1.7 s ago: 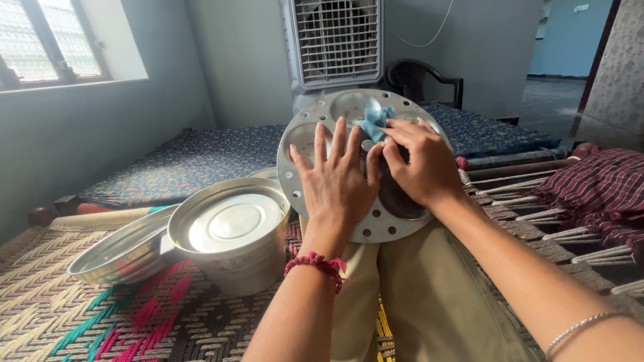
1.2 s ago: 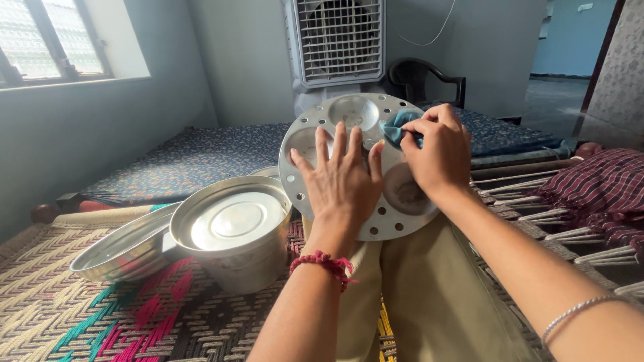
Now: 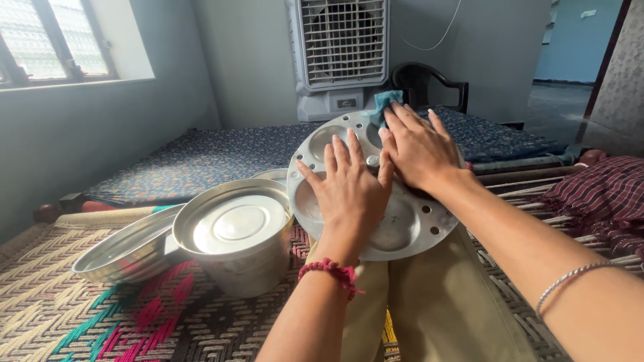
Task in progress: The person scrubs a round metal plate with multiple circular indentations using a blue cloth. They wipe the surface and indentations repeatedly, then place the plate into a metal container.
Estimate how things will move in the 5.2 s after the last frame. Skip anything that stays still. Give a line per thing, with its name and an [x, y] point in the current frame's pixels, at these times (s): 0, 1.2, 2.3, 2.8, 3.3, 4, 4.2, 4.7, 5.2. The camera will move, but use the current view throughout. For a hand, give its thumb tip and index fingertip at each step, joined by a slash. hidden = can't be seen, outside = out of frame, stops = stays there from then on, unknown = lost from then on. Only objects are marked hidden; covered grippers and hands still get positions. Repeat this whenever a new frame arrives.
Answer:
round metal plate with circular indentations: [376, 184] [378, 183] [375, 173] stops
blue cloth: [384, 107] [384, 114] [397, 135] [395, 116] [386, 123] [386, 118] [377, 120] [371, 116] [399, 106]
left hand: [386, 157]/[346, 131] [396, 153]/[370, 112] [382, 134]/[346, 113] [377, 135]/[344, 119] [377, 140]/[344, 120] [382, 138]/[338, 121] [387, 147]/[356, 125] [385, 144]/[364, 112] [378, 135]/[346, 116]
right hand: [384, 130]/[388, 109] [397, 131]/[391, 121] [395, 158]/[396, 150] [396, 139]/[399, 120] [390, 138]/[389, 138] [387, 143]/[387, 123] [389, 146]/[382, 123] [381, 146]/[376, 121] [390, 128]/[405, 102]

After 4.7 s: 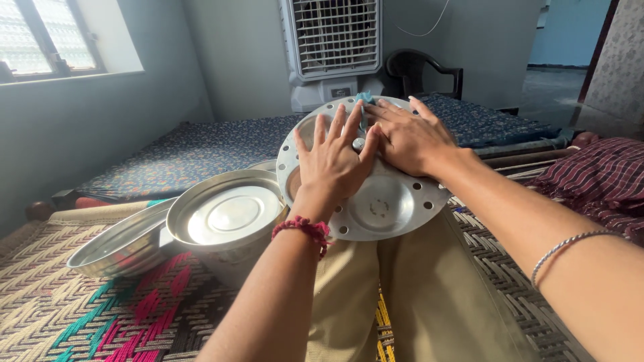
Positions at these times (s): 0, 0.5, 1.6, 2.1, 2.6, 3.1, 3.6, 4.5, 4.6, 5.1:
blue cloth: [363, 105] [391, 94] [377, 105] [374, 120] [366, 112] [359, 109] [352, 112] [338, 118] [351, 122] [365, 129]
left hand: [377, 132]/[356, 101] [370, 123]/[338, 105] [382, 126]/[351, 97] [363, 127]/[347, 95] [365, 132]/[345, 96] [390, 146]/[389, 98] [388, 137]/[380, 122] [375, 134]/[369, 121] [375, 135]/[363, 128] [371, 134]/[356, 129]
right hand: [374, 134]/[368, 109] [383, 116]/[397, 90] [385, 133]/[383, 113] [380, 148]/[379, 137] [381, 148]/[373, 129] [382, 147]/[379, 130] [377, 148]/[382, 127] [383, 146]/[378, 121] [389, 143]/[381, 116] [386, 142]/[387, 121]

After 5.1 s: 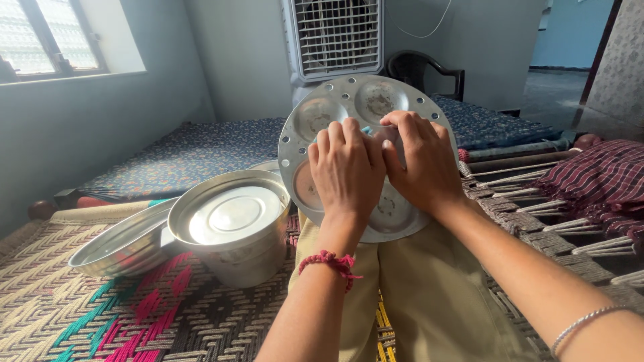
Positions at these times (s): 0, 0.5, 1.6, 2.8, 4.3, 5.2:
blue cloth: [365, 131] [373, 118] [384, 168] [397, 111] [399, 109] [384, 109]
left hand: [372, 135]/[356, 130] [391, 149]/[389, 143] [351, 136]/[342, 114] [384, 138]/[370, 112] [376, 139]/[358, 111] [385, 132]/[360, 104]
right hand: [387, 143]/[387, 123] [383, 145]/[390, 112] [371, 177]/[374, 157] [386, 140]/[403, 102] [405, 131]/[406, 108] [390, 136]/[389, 110]

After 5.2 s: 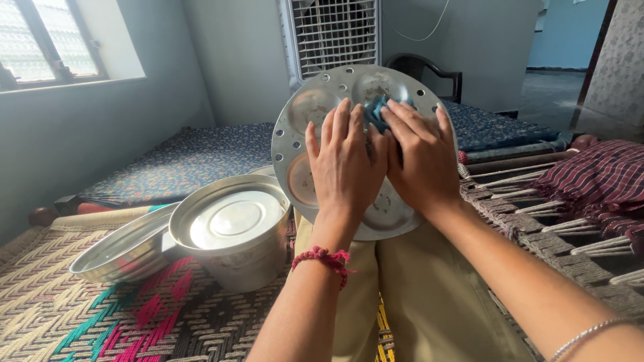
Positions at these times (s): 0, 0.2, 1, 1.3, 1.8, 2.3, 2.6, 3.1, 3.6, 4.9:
blue cloth: [380, 111] [396, 102] [388, 110] [379, 120] [392, 119] [387, 122] [380, 124] [376, 118] [380, 120] [364, 111]
left hand: [381, 133]/[356, 106] [385, 129]/[359, 102] [386, 132]/[361, 103] [380, 138]/[363, 111] [379, 141]/[361, 115] [379, 140]/[362, 117] [383, 143]/[372, 109] [406, 163]/[400, 112] [395, 149]/[388, 138] [376, 142]/[368, 126]
right hand: [386, 137]/[385, 112] [389, 129]/[406, 95] [390, 134]/[394, 104] [385, 146]/[385, 120] [399, 142]/[402, 114] [396, 142]/[393, 118] [385, 151]/[384, 114] [381, 151]/[405, 98] [389, 145]/[400, 107] [380, 140]/[398, 103]

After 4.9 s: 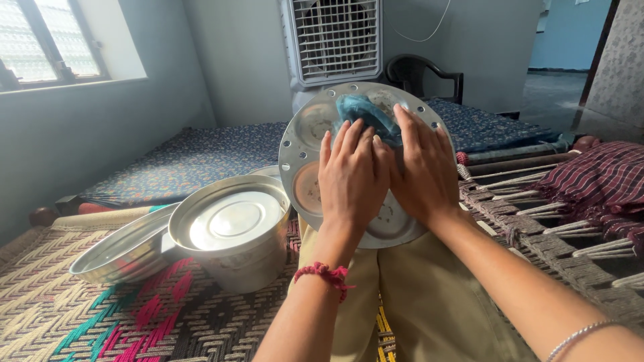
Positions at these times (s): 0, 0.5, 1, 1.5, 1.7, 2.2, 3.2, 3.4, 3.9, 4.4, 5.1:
blue cloth: [366, 115] [378, 111] [367, 93] [331, 106] [336, 111] [382, 116] [381, 108] [371, 110] [379, 100] [362, 120] [387, 116]
left hand: [379, 145]/[370, 130] [398, 150]/[396, 131] [394, 136]/[369, 103] [375, 140]/[332, 115] [375, 142]/[345, 126] [393, 163]/[396, 145] [380, 152]/[370, 118] [382, 153]/[364, 120] [374, 152]/[359, 107] [370, 152]/[346, 135] [370, 142]/[334, 133]
right hand: [383, 143]/[401, 106] [388, 154]/[397, 108] [387, 148]/[401, 110] [381, 154]/[402, 112] [383, 150]/[402, 111] [383, 158]/[377, 118] [381, 155]/[379, 121] [377, 154]/[371, 121] [382, 138]/[378, 107] [377, 146]/[367, 125] [380, 140]/[391, 121]

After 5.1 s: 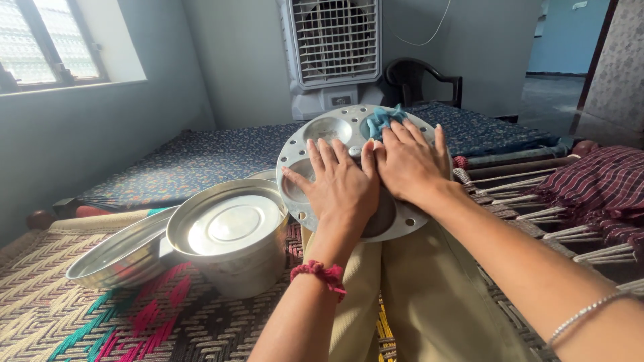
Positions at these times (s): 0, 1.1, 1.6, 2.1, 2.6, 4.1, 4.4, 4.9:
round metal plate with circular indentations: [363, 171] [377, 184] [378, 187] [382, 188] [373, 187] [379, 194] stops
blue cloth: [383, 121] [370, 112] [358, 127] [358, 126] [325, 119] [324, 121] [314, 119] [348, 133]
left hand: [367, 147]/[331, 137] [353, 156]/[333, 126] [355, 167]/[329, 134] [361, 179]/[393, 128] [355, 148]/[344, 117] [346, 137]/[343, 133] [346, 133]/[329, 117] [372, 150]/[376, 157]
right hand: [377, 144]/[388, 126] [376, 143]/[374, 117] [372, 144]/[368, 129] [374, 148]/[395, 110] [373, 142]/[380, 124] [385, 144]/[382, 132] [386, 144]/[383, 130] [382, 146]/[375, 124]

